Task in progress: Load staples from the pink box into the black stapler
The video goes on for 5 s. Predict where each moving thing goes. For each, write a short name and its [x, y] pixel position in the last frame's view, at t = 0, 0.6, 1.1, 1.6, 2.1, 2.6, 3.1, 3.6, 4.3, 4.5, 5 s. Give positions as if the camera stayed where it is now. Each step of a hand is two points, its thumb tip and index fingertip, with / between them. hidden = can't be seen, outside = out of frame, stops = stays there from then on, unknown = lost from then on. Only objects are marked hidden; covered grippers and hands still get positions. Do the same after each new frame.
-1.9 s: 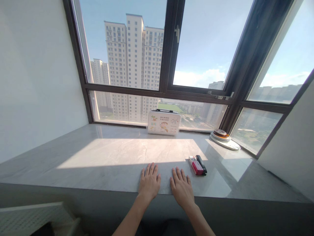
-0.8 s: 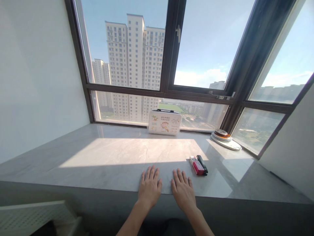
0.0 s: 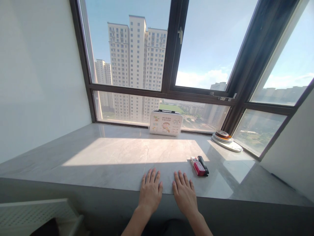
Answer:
black stapler: [204, 165] [204, 165] [203, 163] [172, 163] [180, 172] [179, 171] [179, 172] [171, 167] stops
pink staple box: [200, 172] [200, 172] [199, 171] [180, 170] [158, 170] [158, 170] [160, 168] [165, 179] [164, 177] [166, 178] [172, 177]
pink staple box: [200, 170] [200, 170] [199, 168] [176, 164] [149, 160] [145, 164] stops
pink staple box: [200, 167] [200, 167] [199, 165] [164, 164] [150, 157] stops
small white printed box: [194, 160] [194, 160] [194, 159] [166, 156] stops
left hand: [162, 183]/[162, 172] [161, 185]/[162, 173] [161, 185]/[162, 174] [167, 164]/[163, 160] [152, 158]/[150, 156] [146, 166]/[143, 165] [164, 165]/[162, 159] [170, 185]/[171, 169] [162, 181]/[164, 174] [165, 183]/[164, 175] [162, 180]/[163, 174]
right hand: [175, 184]/[175, 173] [176, 189]/[176, 178] [203, 161]/[203, 166] [173, 163]/[171, 166] [182, 170]/[180, 170] [180, 170]/[180, 170] [180, 174]/[182, 169] [167, 167]/[165, 163] unknown

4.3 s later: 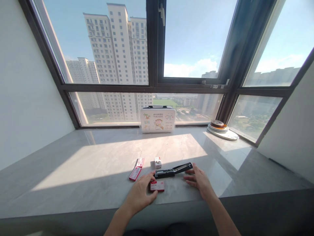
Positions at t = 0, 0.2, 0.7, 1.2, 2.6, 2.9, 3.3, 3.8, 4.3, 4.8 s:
black stapler: [169, 173] [169, 173] [167, 174] [173, 172] [168, 174] [165, 173] [161, 174] [164, 173] [164, 173] [166, 167]
pink staple box: [158, 186] [160, 187] [166, 184] [157, 184] [162, 183] [162, 183] [158, 186] [140, 179] [142, 175] [152, 166]
left hand: [155, 192]/[156, 183] [158, 193]/[157, 183] [155, 190]/[155, 182] [155, 189]/[156, 182] [161, 186]/[160, 178] [162, 187]/[159, 180] [157, 188]/[155, 185] [142, 181]/[140, 163] [144, 172]/[144, 159] [154, 174]/[151, 161]

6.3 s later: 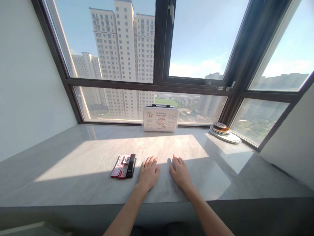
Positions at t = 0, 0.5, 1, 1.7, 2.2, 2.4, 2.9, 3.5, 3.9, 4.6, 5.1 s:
black stapler: [131, 166] [131, 166] [131, 166] [131, 166] [131, 166] [131, 166] [131, 166] [131, 166] [131, 166] [131, 166] [152, 164]
left hand: [159, 167]/[159, 158] [160, 168]/[158, 159] [160, 170]/[158, 160] [160, 171]/[158, 162] [159, 173]/[158, 163] [159, 173]/[158, 163] [160, 176]/[158, 165] [160, 178]/[158, 166] [160, 180]/[158, 168] [154, 196]/[159, 181] [152, 183]/[154, 178]
right hand: [172, 165]/[172, 156] [173, 170]/[174, 160] [173, 172]/[175, 162] unknown

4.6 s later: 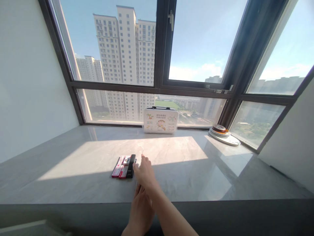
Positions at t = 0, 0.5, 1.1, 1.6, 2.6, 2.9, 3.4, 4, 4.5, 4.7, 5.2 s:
black stapler: [131, 166] [151, 164] [159, 164] [166, 165] [166, 165] [166, 165] [166, 165] [166, 165] [161, 168] stops
pink staple box: [124, 172] [124, 172] [124, 172] [124, 170] [158, 178] [163, 177] [154, 177] [165, 178] stops
silver strip of staples: hidden hidden hidden hidden hidden hidden [154, 173] [163, 176] [158, 167] [156, 169] hidden
left hand: [153, 195]/[158, 180] [151, 182]/[154, 178] [158, 179]/[157, 167] [143, 174]/[139, 163] [158, 183]/[159, 175] [156, 182]/[156, 170] [157, 182]/[156, 171] [158, 175]/[157, 175] [156, 172]/[155, 168] stops
right hand: [136, 164]/[143, 155] [155, 164]/[152, 160] [165, 153]/[165, 151] [190, 166]/[187, 165] [163, 174]/[165, 178] [170, 173]/[172, 176] [160, 177]/[159, 177] [167, 183]/[168, 176] [162, 169]/[160, 168] [159, 168]/[158, 169] [161, 173]/[162, 172]

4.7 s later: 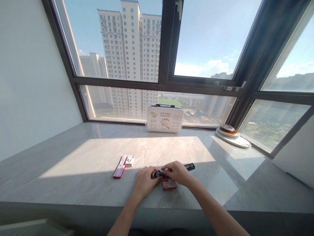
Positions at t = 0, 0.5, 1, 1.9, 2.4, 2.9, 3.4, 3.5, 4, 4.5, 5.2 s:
black stapler: [164, 172] [165, 174] [167, 174] [184, 175] [170, 177] stops
pink staple box: [169, 184] [169, 184] [169, 184] [162, 186] [163, 184] [165, 190] stops
pink staple box: [119, 172] [119, 172] [119, 172] [119, 172] [119, 172] [121, 177] [160, 180] [164, 183] stops
pink staple box: [123, 161] [123, 161] [123, 161] [123, 161] [123, 161] [123, 161] [123, 161] [123, 161] [123, 161] [151, 179] [164, 179]
left hand: [160, 179]/[159, 174] [160, 178]/[158, 173] [161, 179]/[160, 174] [163, 191]/[173, 178] [163, 194]/[166, 169] [117, 184]/[121, 176] [157, 189]/[160, 172] [164, 193]/[168, 174] [121, 166]/[123, 158] [153, 186]/[150, 170] [139, 160]/[137, 161]
right hand: [163, 172]/[162, 172] [166, 177]/[166, 176] [171, 169]/[173, 167] [182, 169]/[185, 175] [171, 174]/[172, 179] [176, 175]/[175, 176] [173, 178]/[173, 176] [173, 178]/[173, 176] [173, 178]/[173, 176] [173, 179]/[171, 175] [171, 184]/[175, 170]

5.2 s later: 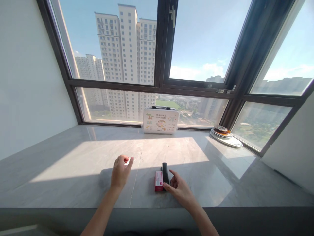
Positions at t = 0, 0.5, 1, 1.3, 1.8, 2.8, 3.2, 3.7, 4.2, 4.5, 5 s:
black stapler: [165, 176] [165, 176] [186, 173] [213, 173] stops
pink staple box: [158, 189] [158, 189] [180, 184] [207, 183] stops
pink staple box: [158, 185] [158, 184] [180, 181] [207, 179] stops
pink staple box: [159, 178] [158, 178] [181, 176] [208, 175] stops
small white printed box: [127, 161] [153, 168] [176, 167] [201, 166] stops
left hand: [134, 161]/[132, 162] [152, 165]/[149, 174] [176, 164]/[174, 171] [200, 164]/[198, 169] [168, 155]/[165, 156] [161, 164]/[158, 155] [163, 163]/[161, 155] [163, 165]/[162, 156] [163, 165]/[161, 157] [163, 167]/[162, 159] [162, 177]/[162, 166]
right hand: [165, 183]/[170, 170] [161, 191]/[161, 179] [184, 189]/[182, 179] [211, 186]/[206, 176] [225, 183]/[227, 181] [166, 167]/[170, 158] [167, 167]/[170, 158] [167, 169]/[171, 160] [167, 170]/[171, 162] stops

